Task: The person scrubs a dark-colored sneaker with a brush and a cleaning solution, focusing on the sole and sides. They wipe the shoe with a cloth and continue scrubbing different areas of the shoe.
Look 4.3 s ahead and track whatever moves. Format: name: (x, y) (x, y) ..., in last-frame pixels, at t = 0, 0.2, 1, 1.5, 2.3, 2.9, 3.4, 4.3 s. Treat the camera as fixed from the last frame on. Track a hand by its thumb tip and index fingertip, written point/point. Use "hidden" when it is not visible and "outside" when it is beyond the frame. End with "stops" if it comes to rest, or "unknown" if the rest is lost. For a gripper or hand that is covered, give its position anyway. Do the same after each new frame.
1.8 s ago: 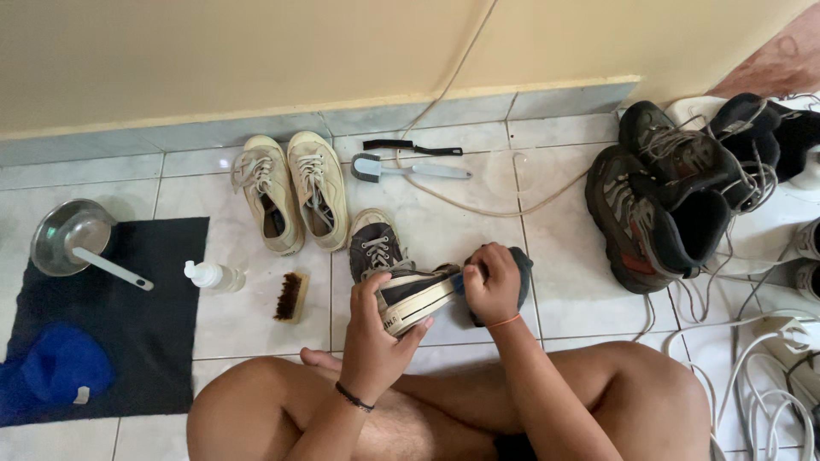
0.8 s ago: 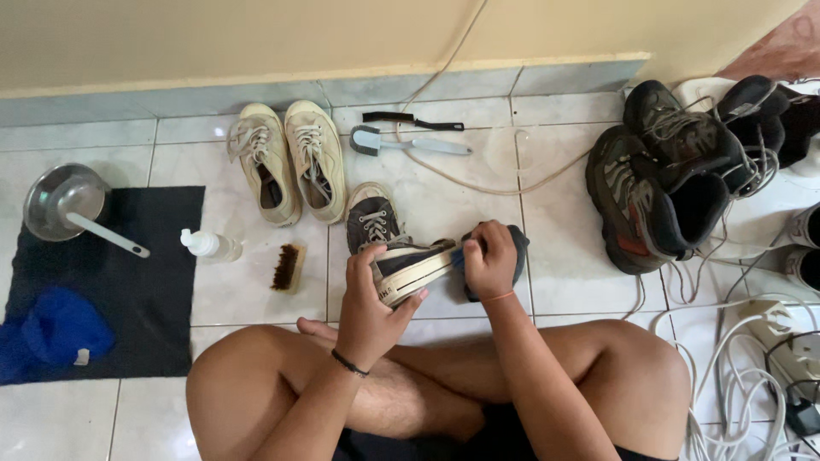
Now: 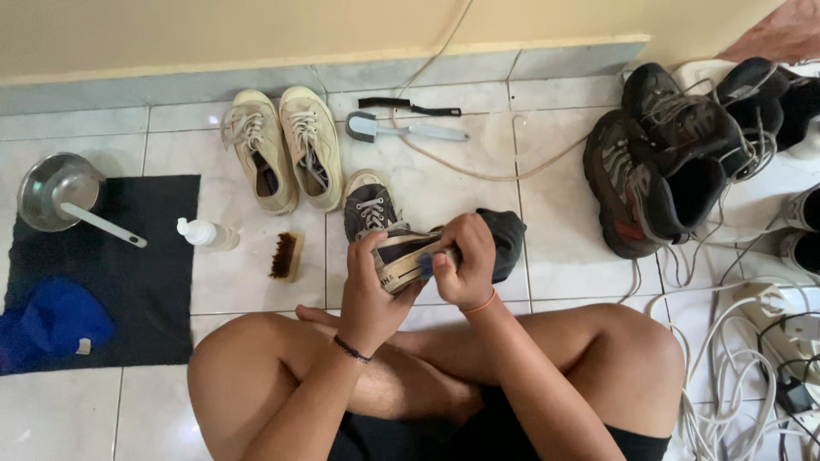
blue-bristled wooden scrub brush: (437, 261) (463, 236) (439, 259) (441, 255) (453, 241) (441, 255) (441, 255) (467, 238)
right hand: (435, 255)/(442, 251) (467, 217)/(475, 223) (439, 253)/(445, 248) (443, 248)/(450, 243) (456, 231)/(462, 231) (440, 246)/(448, 244) (443, 245)/(451, 244) (471, 220)/(478, 226)

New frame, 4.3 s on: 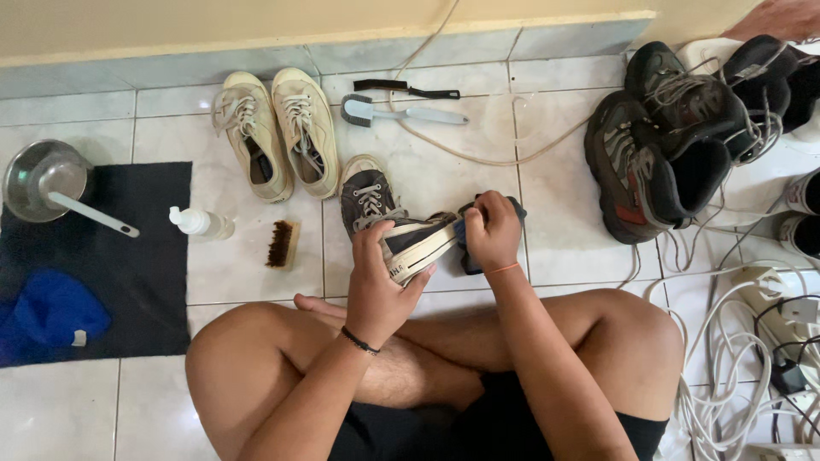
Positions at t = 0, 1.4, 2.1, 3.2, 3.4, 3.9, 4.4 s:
blue-bristled wooden scrub brush: (466, 228) (438, 254) (465, 242) (485, 219) (526, 214) (552, 244) (577, 231)
left hand: (430, 265)/(390, 219) (422, 274)/(389, 222) (427, 266)/(389, 217) (427, 264)/(384, 218) (405, 271)/(348, 221) (354, 304)/(279, 242) (364, 310)/(292, 250)
right hand: (471, 209)/(478, 215) (429, 255)/(440, 242) (463, 226)/(470, 230) (493, 203)/(496, 212) (550, 191)/(540, 202) (574, 193)/(532, 199) (638, 210)/(602, 221)

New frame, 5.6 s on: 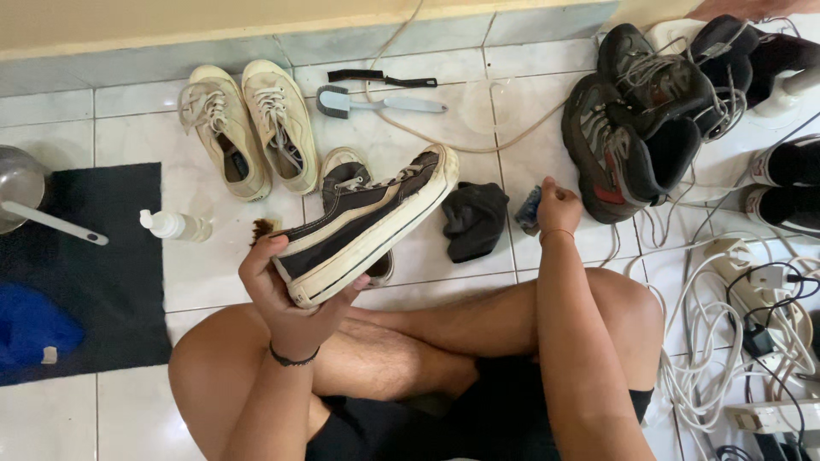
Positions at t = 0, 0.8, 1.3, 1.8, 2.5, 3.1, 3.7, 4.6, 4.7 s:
dark sneaker with cream sole: (368, 228) (352, 221) (382, 228) (383, 223) (385, 220) (382, 214) (377, 222) (465, 206) (479, 209)
dark grey cloth: (475, 220) (467, 219) (463, 205) (402, 283) (512, 215) (432, 329) (462, 228) (464, 240) (464, 240)
left hand: (350, 283)/(275, 250) (346, 270)/(268, 242) (378, 269)/(319, 236) (382, 258)/(341, 230) (387, 261)/(324, 234) (374, 268)/(314, 233) (344, 268)/(261, 227) (414, 261)/(367, 195) (453, 279)/(419, 203)
right hand: (544, 180)/(549, 191) (485, 205)/(498, 197) (474, 194)/(483, 161) (395, 282)/(388, 244) (490, 211)/(496, 179) (426, 330)/(404, 305) (458, 213)/(463, 197) (552, 189)/(559, 165) (537, 201)/(562, 170)

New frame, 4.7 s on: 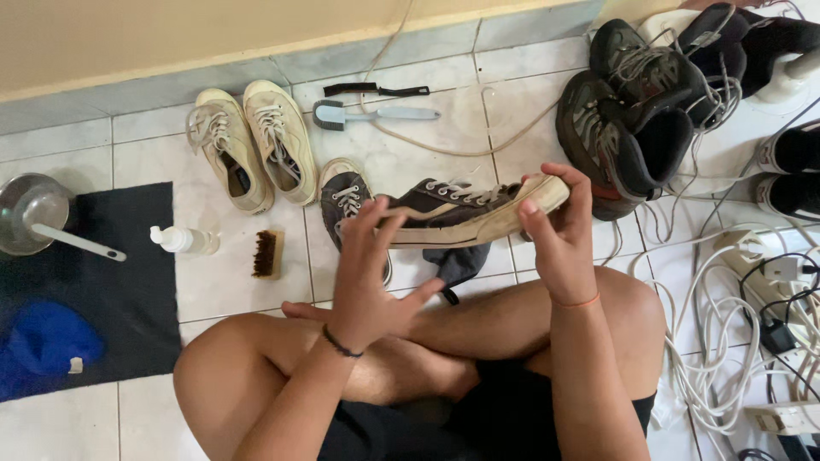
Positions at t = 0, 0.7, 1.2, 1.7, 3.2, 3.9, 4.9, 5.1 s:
dark sneaker with cream sole: (468, 214) (416, 211) (392, 223) (389, 215) (386, 206) (387, 203) (397, 203) (414, 213)
blue-bristled wooden scrub brush: hidden (536, 218) (542, 212) (549, 123) (491, 83) (486, 92) (472, 218) (476, 221)
left hand: (442, 283)/(403, 210) (428, 243)/(400, 205) (406, 236)/(382, 210) (393, 211)/(376, 200) (395, 209)/(374, 193) (390, 208)/(370, 192) (411, 218)/(385, 196) (429, 225)/(407, 196)
right hand: (523, 203)/(547, 172) (520, 197)/(575, 205) (526, 204)/(572, 200) (563, 98)/(542, 119) (490, 99)/(500, 70) (488, 107)/(492, 80) (474, 237)/(475, 206) (475, 241)/(481, 213)

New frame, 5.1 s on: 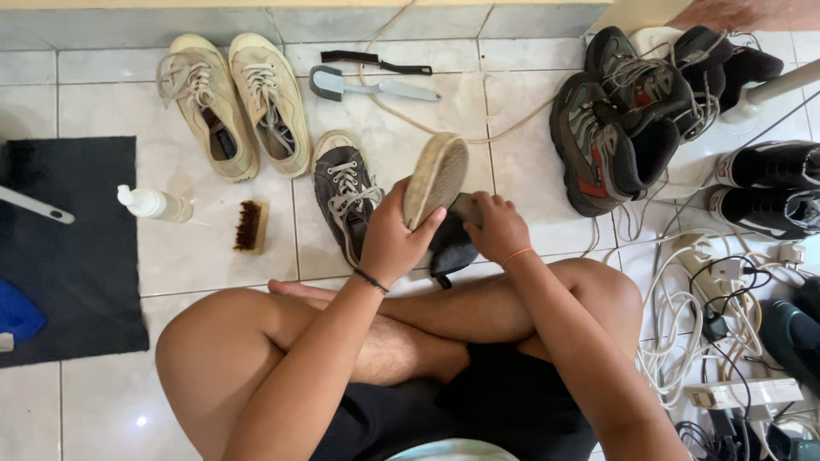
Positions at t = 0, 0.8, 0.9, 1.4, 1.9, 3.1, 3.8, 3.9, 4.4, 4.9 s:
dark sneaker with cream sole: (428, 195) (418, 252) (417, 252) (416, 252) (409, 256) (409, 258) (416, 252) (409, 254) (406, 255) (405, 249)
blue-bristled wooden scrub brush: (468, 209) (495, 224) (500, 207) (480, 219) (454, 245) (453, 243) (480, 212) (452, 239) (446, 248) (453, 228)
left hand: (444, 208)/(421, 177) (449, 259)/(445, 234) (448, 257)/(445, 232) (447, 258)/(446, 239) (446, 251)/(447, 241) (443, 260)/(437, 244) (447, 257)/(446, 229) (445, 257)/(446, 231) (444, 255)/(441, 238) (430, 256)/(429, 234)
right hand: (467, 229)/(475, 201) (470, 226)/(489, 215) (478, 204)/(494, 196) (468, 213)/(489, 207) (435, 247)/(458, 232) (445, 237)/(457, 237) (483, 200)/(493, 204) (449, 227)/(461, 231) (435, 243)/(449, 242) (447, 221)/(458, 225)

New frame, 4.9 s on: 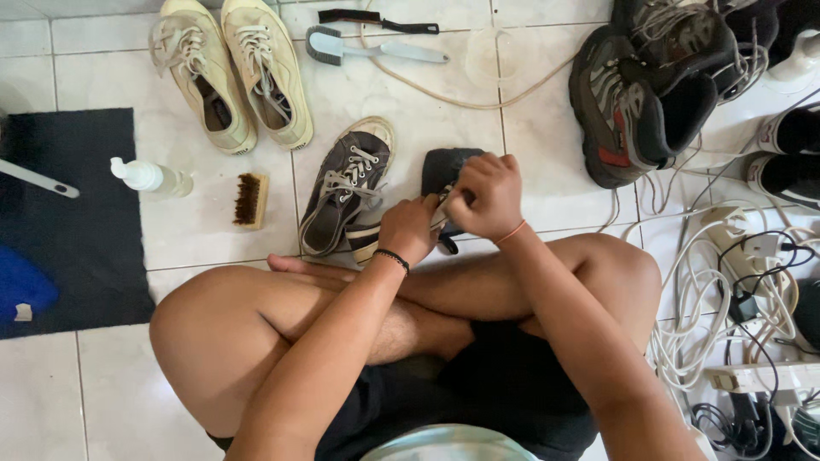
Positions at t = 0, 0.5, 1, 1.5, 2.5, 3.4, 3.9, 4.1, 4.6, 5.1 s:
blue-bristled wooden scrub brush: (459, 201) (446, 212) (478, 177) (485, 169) (445, 220) (442, 217) (444, 220) (485, 168) (487, 165) (478, 173)
right hand: (452, 193)/(464, 197) (439, 201)/(454, 204) (476, 166)/(488, 169) (490, 155)/(499, 158) (436, 218)/(453, 215) (434, 215)/(449, 213) (436, 219)/(452, 212) (483, 158)/(497, 162) (486, 156)/(499, 159) (476, 161)/(490, 165)

